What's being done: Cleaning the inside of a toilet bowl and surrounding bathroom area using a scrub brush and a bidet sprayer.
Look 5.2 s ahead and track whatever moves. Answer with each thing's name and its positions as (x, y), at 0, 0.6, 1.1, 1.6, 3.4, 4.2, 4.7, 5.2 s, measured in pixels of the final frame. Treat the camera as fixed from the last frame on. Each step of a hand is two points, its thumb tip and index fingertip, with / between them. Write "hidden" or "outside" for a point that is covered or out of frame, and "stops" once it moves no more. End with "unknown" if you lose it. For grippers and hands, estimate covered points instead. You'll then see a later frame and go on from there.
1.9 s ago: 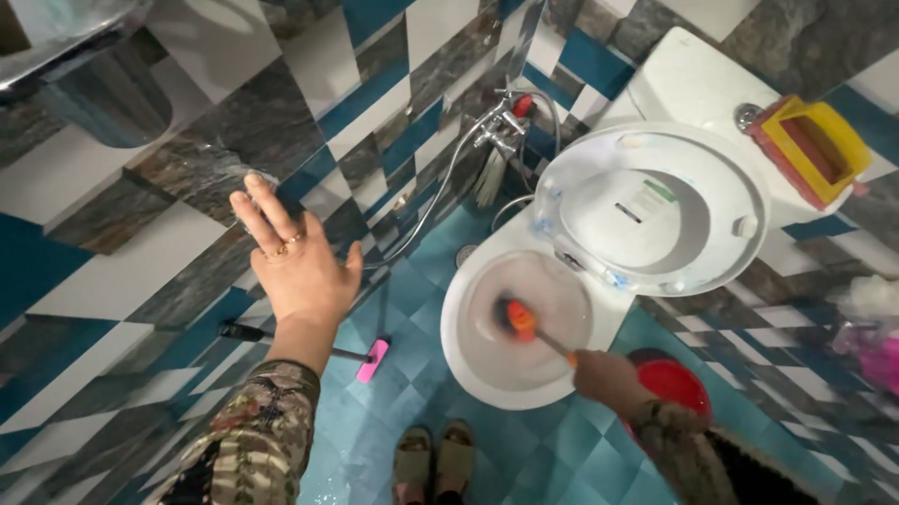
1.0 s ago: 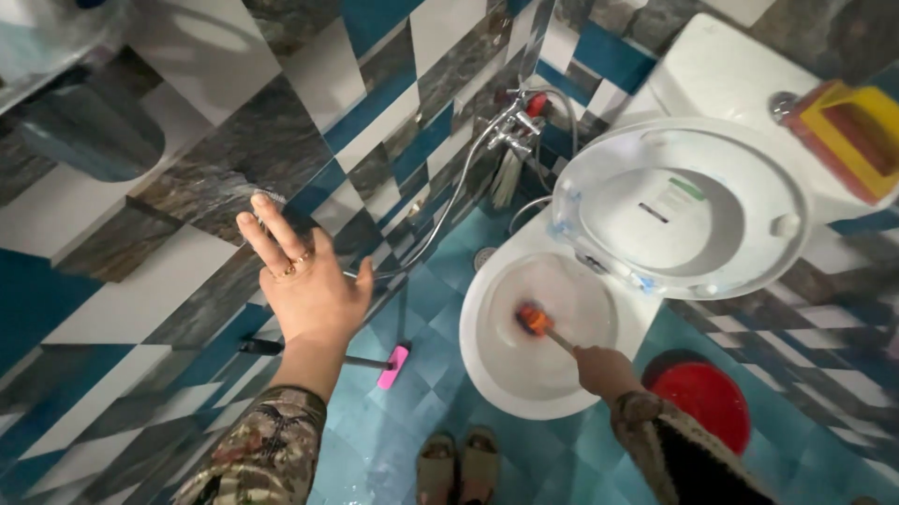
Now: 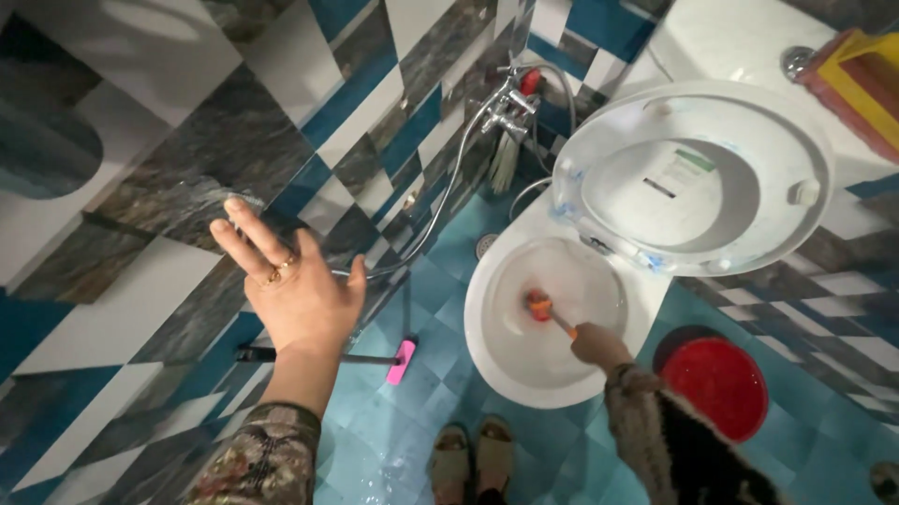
right hand: (578, 338)/(581, 342) (604, 331)/(608, 333) (569, 342)/(575, 347) (607, 345)/(614, 348) (600, 374)/(607, 367) (614, 356)/(620, 352) (580, 339)/(579, 338) (590, 341)/(586, 341)

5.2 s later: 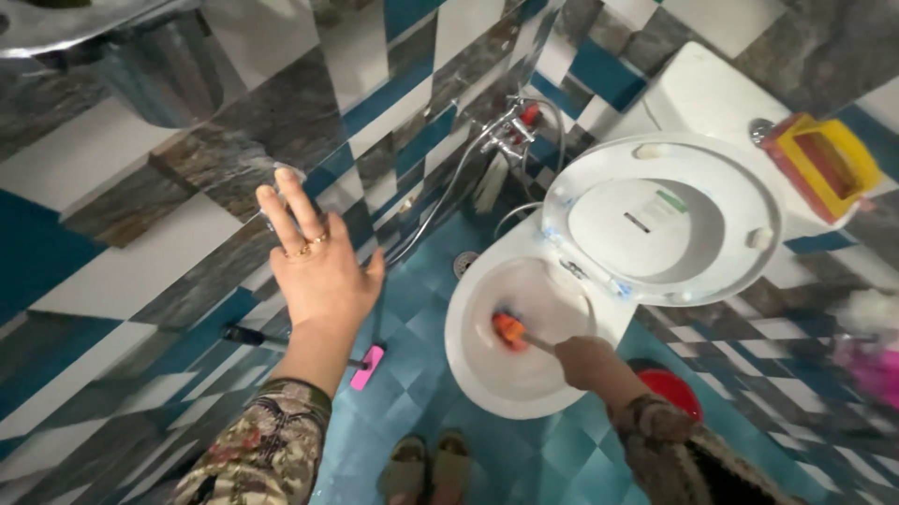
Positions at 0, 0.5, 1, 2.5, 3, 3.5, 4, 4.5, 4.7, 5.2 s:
orange toilet brush: (534, 341) (541, 332) (532, 332) (525, 331) (536, 330) (582, 355) (550, 372) (556, 324) (543, 374) (620, 360)
left hand: (376, 255)/(322, 218) (382, 246)/(325, 220) (374, 253)/(323, 223) (377, 244)/(326, 215) (379, 239)/(328, 221) (381, 256)/(331, 218) (381, 265)/(336, 236) (388, 265)/(340, 235) (380, 273)/(339, 236) (365, 288)/(333, 262)
right hand: (571, 361)/(566, 362) (569, 359)/(565, 356) (566, 351)/(562, 352) (554, 354)/(552, 353) (560, 357)/(561, 360) (628, 388)/(618, 377) (595, 396)/(597, 397) (586, 348)/(593, 363) (590, 384)/(603, 414) (652, 393)/(651, 390)

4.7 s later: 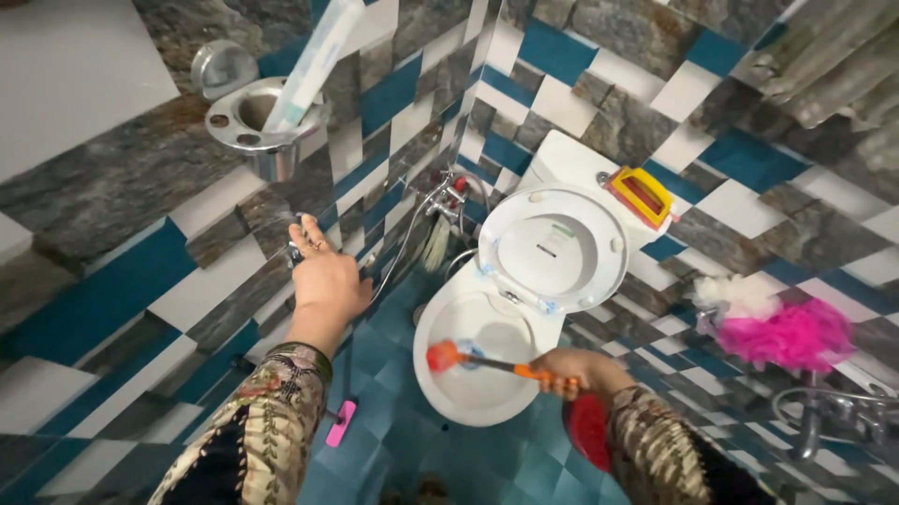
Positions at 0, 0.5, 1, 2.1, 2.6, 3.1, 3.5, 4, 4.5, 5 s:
orange toilet brush: (494, 363) (555, 357) (508, 361) (543, 357) (550, 345) (537, 345) (526, 349) (527, 353) (536, 352) (563, 331)
chrome bidet sprayer: (294, 252) (294, 252) (294, 252) (294, 233) (287, 233) (299, 233) (305, 245) (309, 245) (434, 267) (571, 329)
left hand: (369, 287)/(337, 265) (360, 297)/(335, 283) (312, 307)/(300, 288) (306, 245)/(296, 245) (298, 243)/(290, 241) (311, 248)/(304, 245) (319, 259)/(312, 257) (330, 261)/(320, 260) (430, 285)/(424, 279) (548, 341)/(540, 348)
right hand: (530, 365)/(542, 383) (582, 378)/(582, 377) (543, 358)/(527, 347) (585, 365)/(571, 352) (597, 358)/(584, 344) (583, 354)/(569, 343) (575, 363)/(559, 346) (576, 363)/(561, 350) (568, 347)/(571, 357) (586, 320)/(581, 309)

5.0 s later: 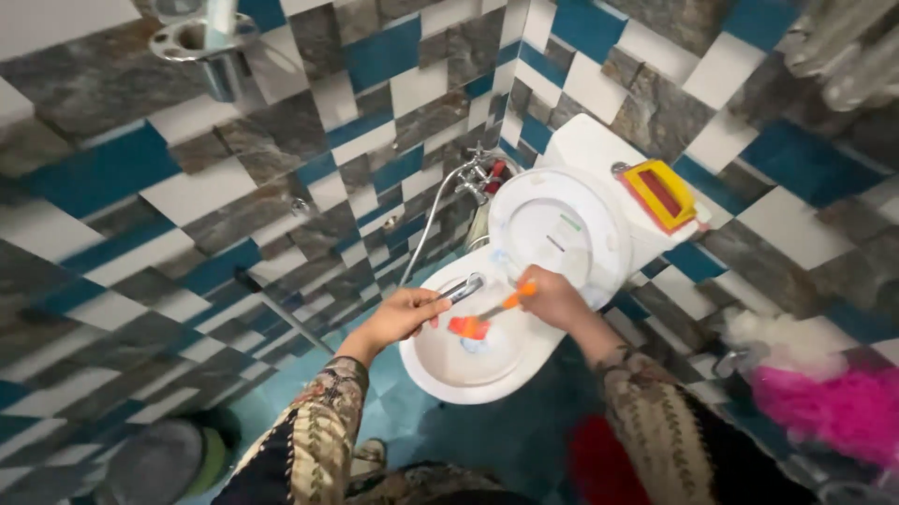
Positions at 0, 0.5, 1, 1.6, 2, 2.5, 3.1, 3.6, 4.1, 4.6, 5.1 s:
orange toilet brush: (494, 310) (507, 341) (506, 337) (525, 341) (520, 346) (519, 347) (503, 358) (505, 377) (500, 386) (500, 386) (507, 372)
chrome bidet sprayer: (459, 289) (514, 300) (499, 301) (486, 311) (489, 315) (487, 317) (481, 339) (461, 341) (459, 346) (458, 344) (460, 334)
left hand: (448, 302)/(447, 311) (500, 313)/(494, 327) (490, 310)/(482, 334) (478, 316)/(469, 340) (480, 320)/(472, 344) (479, 323)/(471, 346) (470, 345)/(463, 370) (452, 351)/(446, 374) (449, 354)/(444, 377) (449, 352)/(442, 375) (452, 341)/(442, 364)
right hand: (519, 303)/(520, 293) (508, 309)/(510, 297) (518, 309)/(519, 302) (551, 301)/(550, 297) (545, 304)/(545, 300) (543, 306)/(542, 301) (532, 329)/(544, 333) (535, 358)/(545, 376) (534, 376)/(550, 392) (537, 372)/(549, 385) (549, 353)/(560, 367)

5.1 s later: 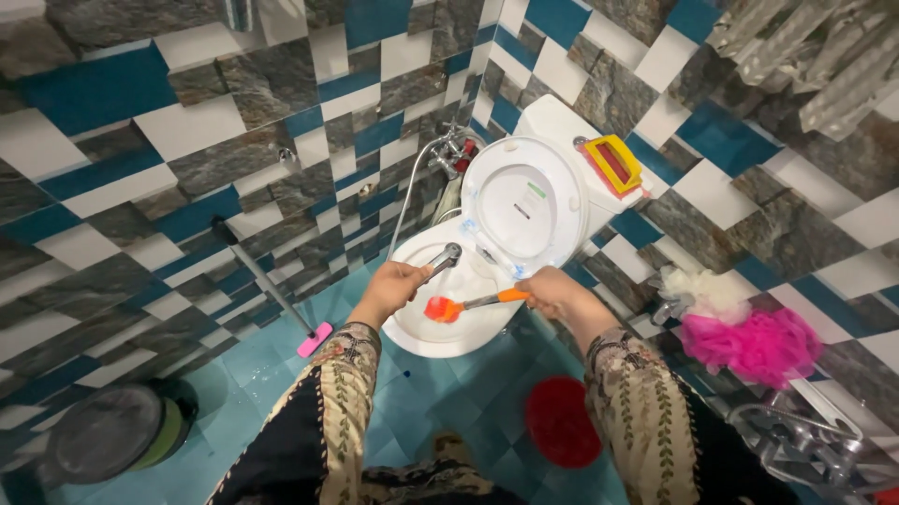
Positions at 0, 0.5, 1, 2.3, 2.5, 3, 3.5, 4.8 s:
orange toilet brush: (479, 302) (478, 290) (473, 289) (426, 261) (405, 245) (411, 222) (422, 207) (440, 327)
chrome bidet sprayer: (441, 261) (440, 253) (433, 246) (297, 201) (242, 161) (212, 70) (243, 87) (252, 126)
left hand: (433, 268)/(423, 290) (432, 259)/(422, 282) (426, 255)/(415, 279) (330, 237)/(324, 230) (281, 207)/(272, 196) (260, 132)/(248, 123) (264, 134)/(262, 131) (219, 322)/(193, 301)
right hand: (516, 283)/(525, 297) (516, 271)/(527, 286) (511, 269)/(520, 283) (469, 246)/(479, 246) (451, 225)/(458, 226) (451, 208)/(462, 212) (460, 201)/(469, 209) (471, 328)/(474, 323)

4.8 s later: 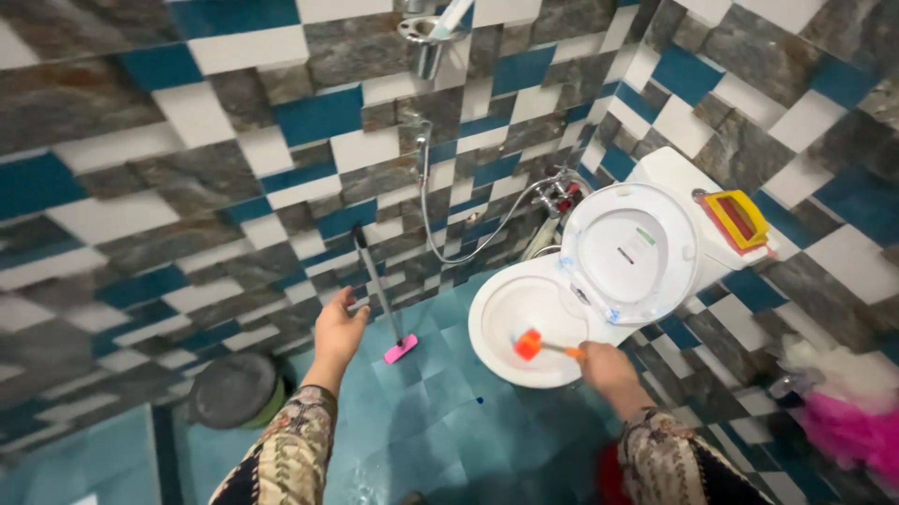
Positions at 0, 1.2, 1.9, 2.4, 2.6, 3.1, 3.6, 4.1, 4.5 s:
orange toilet brush: (555, 348) outside outside outside outside outside outside outside hidden
left hand: (367, 306)/(349, 285) outside outside outside outside outside outside (9, 392)/(28, 362) (219, 223)/(224, 207)
right hand: (581, 356)/(583, 353) (177, 406)/(200, 398) outside (16, 334)/(40, 318) (47, 322)/(73, 286) outside outside (223, 336)/(213, 336) (355, 226)/(347, 229)

